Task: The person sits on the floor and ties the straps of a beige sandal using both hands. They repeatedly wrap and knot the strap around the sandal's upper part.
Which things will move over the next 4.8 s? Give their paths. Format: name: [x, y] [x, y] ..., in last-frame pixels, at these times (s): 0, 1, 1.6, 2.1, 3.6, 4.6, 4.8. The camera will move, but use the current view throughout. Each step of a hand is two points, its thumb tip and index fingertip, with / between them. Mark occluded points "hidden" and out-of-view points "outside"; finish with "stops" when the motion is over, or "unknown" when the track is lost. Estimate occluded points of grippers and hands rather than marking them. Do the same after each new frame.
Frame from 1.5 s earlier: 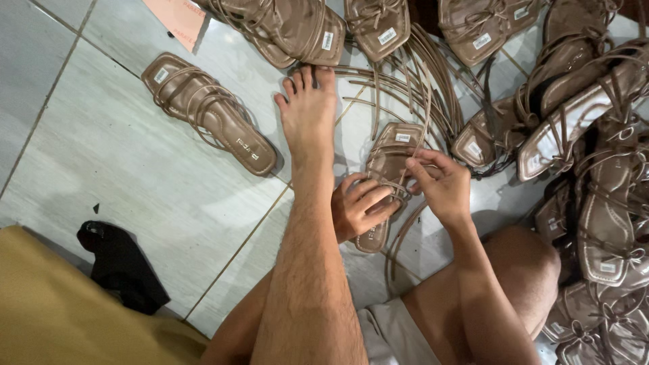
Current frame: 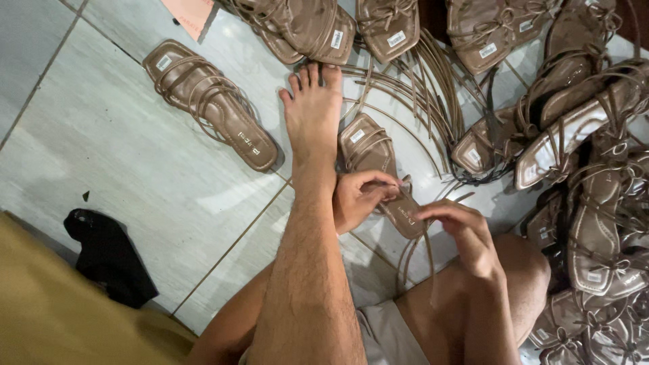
beige strappy sandal: [382, 175] [389, 193] [388, 189] [392, 189] [440, 252] [406, 191] [402, 186]
left hand: [323, 90]/[323, 65] [325, 90]/[324, 67] [323, 93]/[323, 64] [324, 89]/[325, 64] [403, 162]/[391, 145] [328, 95]/[325, 75] [326, 96]/[324, 71]
right hand: [441, 227]/[422, 218] [436, 227]/[438, 212] [427, 230]/[428, 214] [422, 265]/[425, 253] [437, 291]/[426, 276] [409, 243]/[405, 236] [413, 237]/[400, 227]

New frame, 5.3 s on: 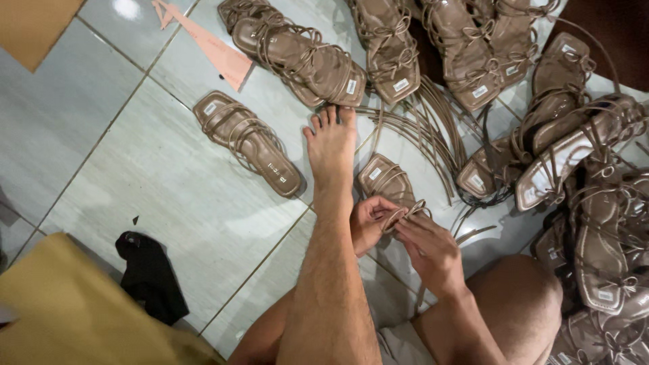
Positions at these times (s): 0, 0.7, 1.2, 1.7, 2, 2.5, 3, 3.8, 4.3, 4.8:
beige strappy sandal: [400, 203] [390, 218] [389, 222] [387, 219] [385, 220] [384, 217] [382, 214] stops
left hand: [342, 127]/[341, 113] [390, 222]/[390, 219] [389, 219]/[388, 215] [389, 225]/[391, 221] [393, 225]/[391, 224] [395, 221]/[395, 222] [389, 221]/[391, 220] [340, 126]/[340, 103] stops
right hand: [404, 238]/[402, 226] [407, 237]/[410, 234] [427, 270]/[428, 263] [401, 229]/[393, 220] [421, 240]/[399, 228] [404, 229]/[404, 229] [412, 223]/[413, 212] [386, 247]/[390, 244] [384, 262]/[382, 257] [387, 259]/[389, 254]

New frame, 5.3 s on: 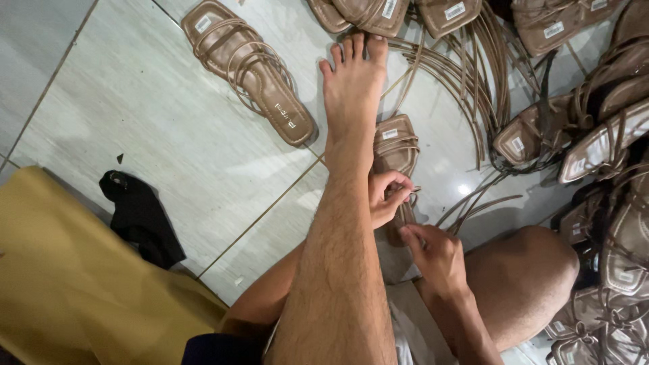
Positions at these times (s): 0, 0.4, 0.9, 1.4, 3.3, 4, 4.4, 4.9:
beige strappy sandal: [399, 179] [399, 179] [396, 180] [397, 184] [394, 193] stops
left hand: [365, 70]/[369, 38] [366, 68]/[369, 39] [365, 68]/[368, 37] [368, 67]/[369, 36] [358, 67]/[363, 50] [360, 81]/[367, 41] [366, 74]/[368, 45] [366, 75]/[371, 38]
right hand: [404, 231]/[409, 226] [415, 229]/[417, 219] [418, 239]/[420, 233] [425, 234]/[425, 222] [403, 217]/[410, 211] [401, 219]/[404, 218] [401, 217]/[407, 212] [402, 229]/[402, 222]

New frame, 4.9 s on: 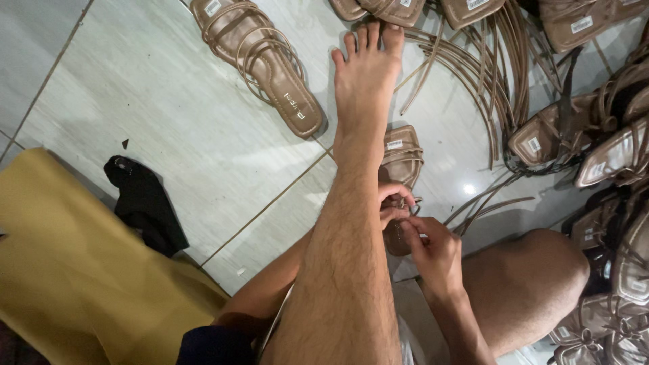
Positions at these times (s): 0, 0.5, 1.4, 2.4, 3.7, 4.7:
beige strappy sandal: [400, 190] [398, 194] [393, 194] [397, 190] [409, 190] [413, 182]
right hand: [407, 224]/[407, 217] [407, 241]/[405, 233] [424, 242]/[432, 236] [436, 222]/[434, 210] [438, 205]/[440, 188] [441, 211]/[432, 205]

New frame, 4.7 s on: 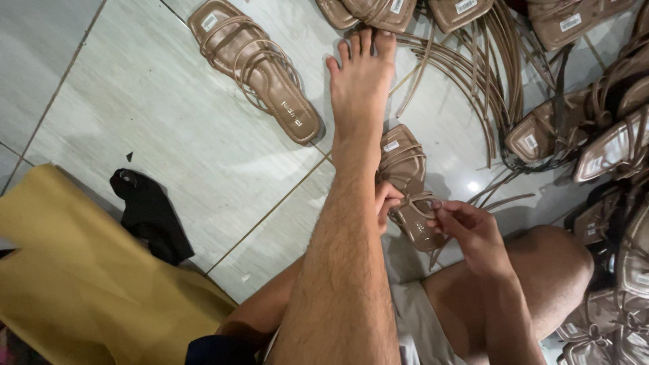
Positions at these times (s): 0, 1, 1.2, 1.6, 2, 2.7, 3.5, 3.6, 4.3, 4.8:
beige strappy sandal: [411, 188] [415, 189] [420, 186] [420, 188] [421, 189] [417, 190] [415, 193] [415, 194] [404, 200] [394, 202]
right hand: [442, 216]/[433, 209] [439, 204]/[434, 192] [451, 201]/[453, 181] [444, 207]/[434, 203] [442, 210]/[449, 201] [441, 210]/[428, 204] [439, 205]/[441, 199] [436, 207]/[438, 201] [403, 219]/[398, 192] [395, 216]/[379, 201]

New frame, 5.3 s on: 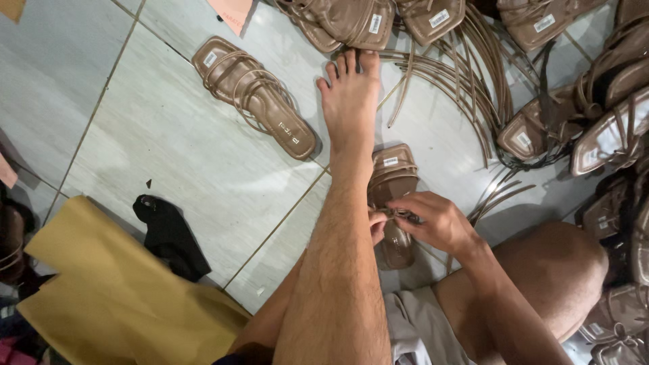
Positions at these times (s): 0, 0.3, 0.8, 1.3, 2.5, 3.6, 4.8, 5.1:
beige strappy sandal: [393, 206] [395, 204] [396, 204] [398, 207] [397, 210] [395, 211] [397, 225] [400, 230]
right hand: [397, 220]/[392, 202] [396, 217]/[392, 199] [400, 220]/[394, 199] [403, 225]/[394, 202] [415, 221]/[404, 207] [418, 221]/[406, 215] [410, 235]/[402, 223] [408, 239]/[401, 225]

